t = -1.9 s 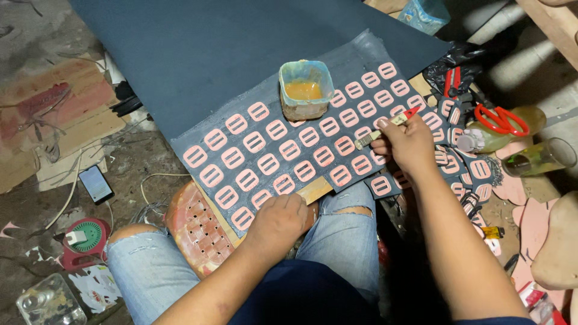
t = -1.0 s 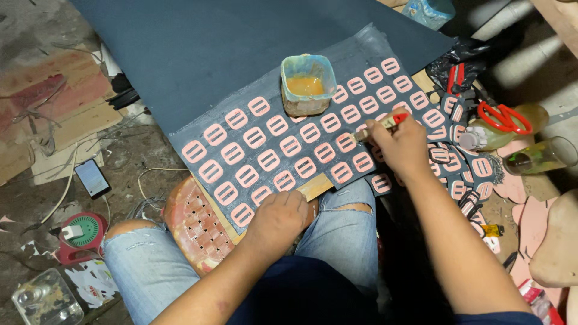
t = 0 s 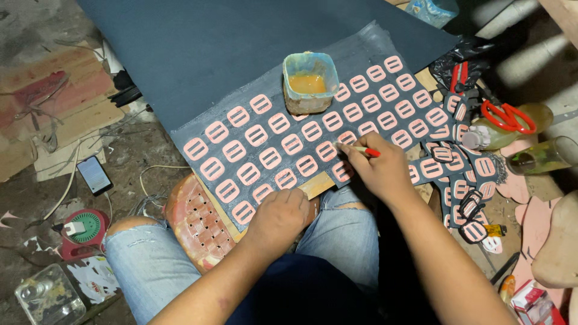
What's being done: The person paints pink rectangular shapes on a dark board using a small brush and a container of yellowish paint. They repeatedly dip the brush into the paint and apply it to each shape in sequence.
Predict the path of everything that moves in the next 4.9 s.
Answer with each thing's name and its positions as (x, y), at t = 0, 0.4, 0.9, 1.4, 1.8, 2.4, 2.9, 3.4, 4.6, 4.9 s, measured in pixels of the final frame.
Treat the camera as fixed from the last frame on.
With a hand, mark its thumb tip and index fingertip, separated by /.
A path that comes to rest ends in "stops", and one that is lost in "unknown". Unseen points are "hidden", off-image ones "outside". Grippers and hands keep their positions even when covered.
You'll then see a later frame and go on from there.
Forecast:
small paintbrush with red-tipped handle: (358, 150) (375, 136) (383, 127) (378, 126) (375, 135) (408, 115) (382, 116) (318, 67) (374, 107) (400, 105)
right hand: (345, 148)/(356, 150) (365, 138)/(370, 135) (371, 129)/(371, 130) (370, 119)/(367, 131) (367, 123)/(367, 134) (397, 112)/(398, 116) (376, 109)/(382, 115) (302, 71)/(309, 60) (361, 112)/(364, 112) (386, 103)/(394, 107)

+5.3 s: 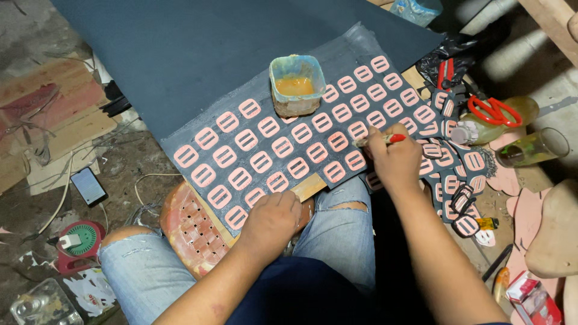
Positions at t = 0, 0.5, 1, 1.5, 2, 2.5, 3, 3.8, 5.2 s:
small paintbrush with red-tipped handle: (381, 140) (389, 131) (381, 134) (380, 127) (369, 120) (374, 127) (374, 120) (385, 122) (379, 127)
right hand: (371, 126)/(384, 140) (379, 126)/(383, 129) (373, 125)/(377, 132) (370, 123)/(374, 128) (358, 113)/(364, 120) (366, 125)/(380, 127) (366, 123)/(377, 120) (375, 128)/(375, 122) (366, 130)/(368, 126)

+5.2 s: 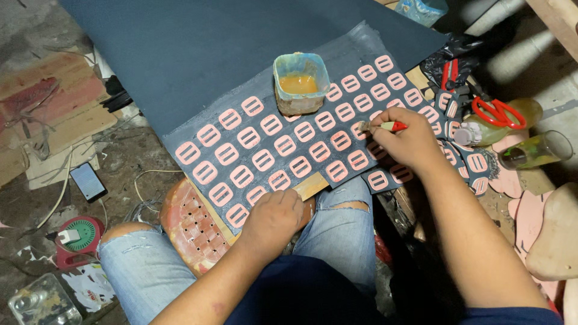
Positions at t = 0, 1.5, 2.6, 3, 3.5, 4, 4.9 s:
small paintbrush with red-tipped handle: (383, 126) (387, 123) (376, 121) (393, 108) (363, 79) (339, 56) (409, 130)
right hand: (370, 129)/(372, 125) (378, 126)/(386, 125) (364, 115)/(364, 126) (379, 99)/(381, 106) (357, 81)/(356, 74) (328, 57)/(332, 56) (405, 118)/(404, 121)

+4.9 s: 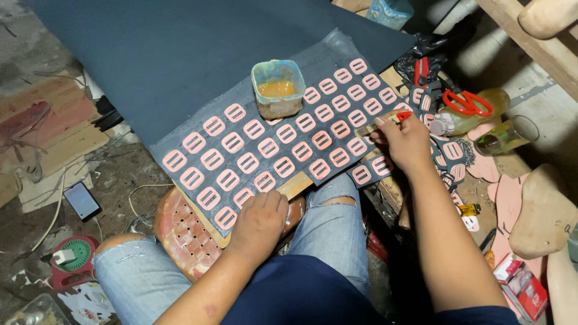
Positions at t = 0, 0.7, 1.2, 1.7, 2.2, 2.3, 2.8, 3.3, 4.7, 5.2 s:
small paintbrush with red-tipped handle: (383, 124) (385, 163) (379, 170) (363, 138) (382, 133) (382, 138) (379, 135) (293, 69) (384, 144) (380, 141)
right hand: (378, 113)/(379, 116) (384, 152)/(386, 162) (375, 167)/(378, 171) (354, 134)/(361, 136) (376, 127)/(380, 130) (372, 136)/(375, 138) (371, 132)/(372, 133) (279, 70)/(283, 62) (379, 140)/(378, 140) (374, 136)/(379, 138)

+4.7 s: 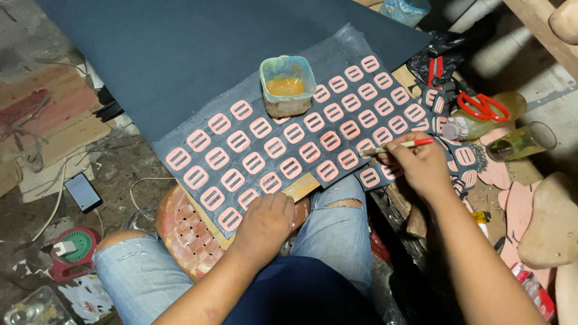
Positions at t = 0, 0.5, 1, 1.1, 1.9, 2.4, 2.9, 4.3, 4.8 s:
small paintbrush with red-tipped handle: (396, 147) (393, 144) (391, 139) (390, 139) (369, 134) (397, 126) (393, 122) (391, 176) (374, 140)
right hand: (392, 143)/(390, 143) (386, 139)/(391, 141) (383, 139)/(388, 137) (383, 141)/(389, 136) (361, 140)/(370, 133) (391, 118)/(393, 123) (383, 112)/(393, 114) (389, 172)/(385, 168) (369, 137)/(371, 137)

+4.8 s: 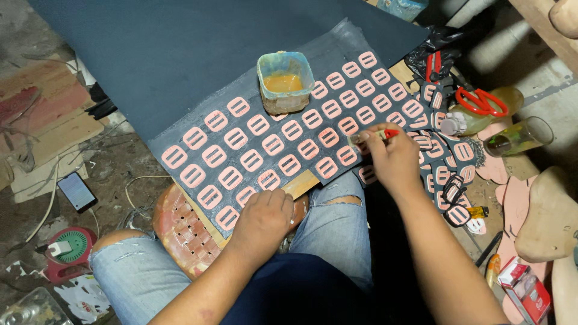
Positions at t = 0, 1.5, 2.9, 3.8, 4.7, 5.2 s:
small paintbrush with red-tipped handle: (374, 136) (396, 140) (372, 112) (395, 144) (383, 139) (396, 136)
left hand: (287, 215)/(287, 206) (285, 216)/(285, 209) (283, 217)/(283, 212) (287, 214)/(282, 205) (207, 79)/(189, 52) (193, 86)/(189, 58)
right hand: (369, 134)/(370, 133) (385, 135)/(392, 142) (356, 109)/(372, 113) (390, 150)/(389, 142) (377, 143)/(379, 135) (393, 135)/(390, 133)

